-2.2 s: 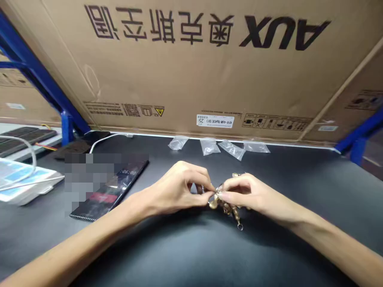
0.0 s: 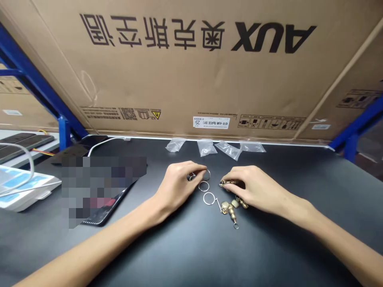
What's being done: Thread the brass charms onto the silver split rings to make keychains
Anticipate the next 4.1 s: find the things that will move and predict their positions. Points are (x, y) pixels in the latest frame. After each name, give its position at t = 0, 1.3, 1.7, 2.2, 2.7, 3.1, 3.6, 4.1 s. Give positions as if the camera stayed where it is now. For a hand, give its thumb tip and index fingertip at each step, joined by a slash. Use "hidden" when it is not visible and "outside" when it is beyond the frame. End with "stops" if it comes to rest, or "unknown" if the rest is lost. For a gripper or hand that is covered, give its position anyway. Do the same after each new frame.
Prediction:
small brass gourd charm: (223, 183) (251, 181) stops
left hand: (203, 172)/(209, 171) (188, 162)/(174, 167) (191, 162)/(177, 168) (191, 163)/(178, 169) (192, 164)/(178, 169) (192, 166)/(179, 169) stops
right hand: (227, 183)/(222, 185) (255, 159)/(269, 170) (252, 162)/(267, 171) stops

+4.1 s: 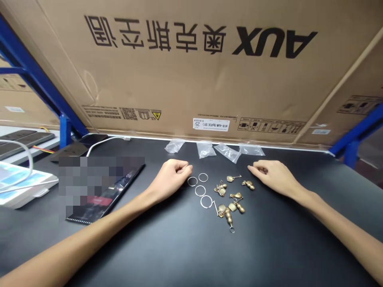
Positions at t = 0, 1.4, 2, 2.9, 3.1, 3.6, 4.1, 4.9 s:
thin silver split ring: (192, 182) hidden (194, 174) (216, 197) (217, 199) (209, 182) (212, 190) (217, 195)
large brass gourd charm with loop: (229, 218) (229, 218) (229, 218) (229, 218) (229, 218) (229, 217) (230, 202) (229, 202)
right hand: (251, 167)/(265, 176) (251, 167)/(267, 175) (253, 160)/(258, 171) (232, 195)/(224, 193) (231, 196)/(224, 195) (239, 221)/(224, 222) (230, 201)/(227, 202) (225, 197)/(223, 197)

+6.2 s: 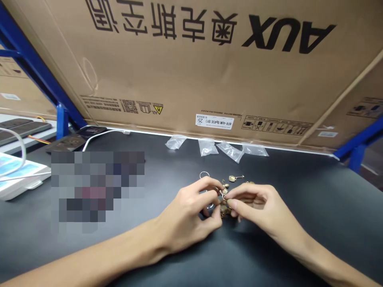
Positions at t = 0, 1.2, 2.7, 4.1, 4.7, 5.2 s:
thin silver split ring: (220, 197) (215, 191) (222, 197) (220, 194) (223, 192) (222, 196)
small brass gourd charm: hidden (239, 204) (230, 201) (228, 195) (232, 200) (235, 192)
left hand: (218, 207)/(223, 214) (210, 199)/(213, 206) (220, 209)/(223, 215) (219, 204)/(222, 208) (221, 198)/(232, 188) (218, 203)/(233, 197)
right hand: (228, 202)/(225, 203) (247, 197)/(242, 196) (233, 197)/(235, 206) (239, 196)/(232, 196) (240, 198)/(233, 198) (238, 199)/(231, 201)

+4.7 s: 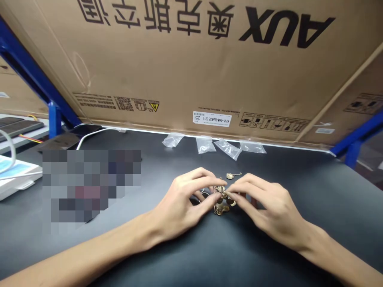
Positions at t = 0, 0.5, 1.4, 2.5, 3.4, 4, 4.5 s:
thin silver split ring: (219, 190) (217, 194) (213, 189) (222, 193) (218, 191) (216, 191) (213, 182)
small brass gourd charm: (228, 198) (231, 190) (236, 178) stops
flat brass pendant charm: hidden hidden hidden (226, 200) (225, 198) (222, 198) (215, 192)
left hand: (217, 196)/(228, 185) (213, 201)/(229, 195) (210, 196)/(222, 186) (217, 198)/(229, 190) (210, 192)/(216, 192) (210, 193)/(217, 190) (210, 183)/(209, 188)

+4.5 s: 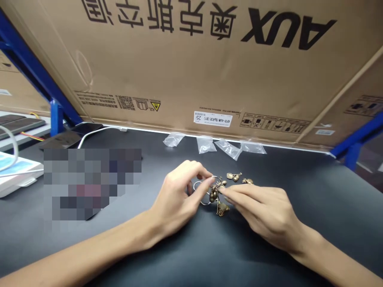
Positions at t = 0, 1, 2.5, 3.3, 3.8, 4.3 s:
thin silver split ring: (214, 181) hidden (197, 169) stops
thin silver split ring: (199, 187) (201, 187) (224, 195) (212, 181) (213, 183) (218, 195)
large brass gourd charm with loop: (213, 195) hidden (189, 173) stops
flat brass pendant charm: (216, 191) hidden (187, 166) stops
brass charm with thin stem: (221, 208) (221, 208) (221, 208) (222, 209) (224, 206) (224, 199)
left hand: (211, 182)/(210, 187) (200, 183)/(205, 184) (223, 196)/(228, 206) (212, 187)/(215, 190) (211, 190)/(213, 192) (213, 202)/(217, 205)
right hand: (237, 200)/(226, 197) (232, 199)/(224, 198) (232, 192)/(228, 194) (229, 207)/(223, 201) (232, 202)/(227, 203) (233, 197)/(228, 198)

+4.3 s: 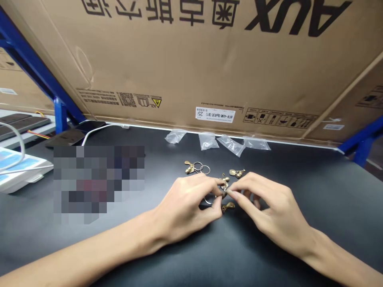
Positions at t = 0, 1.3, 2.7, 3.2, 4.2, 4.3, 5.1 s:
thin silver split ring: (220, 191) (220, 191) (217, 182) (223, 195) (221, 187) (221, 184) (217, 182)
large silver split ring: (209, 198) (209, 198) (209, 198) (209, 198) (209, 198) (209, 198) (221, 197)
left hand: (215, 199)/(219, 202) (215, 198)/(218, 202) (213, 188)/(214, 194) (220, 198)/(222, 204) (217, 191)/(219, 198) (217, 189)/(219, 195) (224, 187)/(224, 198)
right hand: (236, 194)/(230, 195) (235, 198)/(228, 197) (248, 183)/(243, 182) (231, 198)/(230, 203) (229, 200)/(227, 202) (230, 200)/(229, 202) (240, 191)/(232, 191)

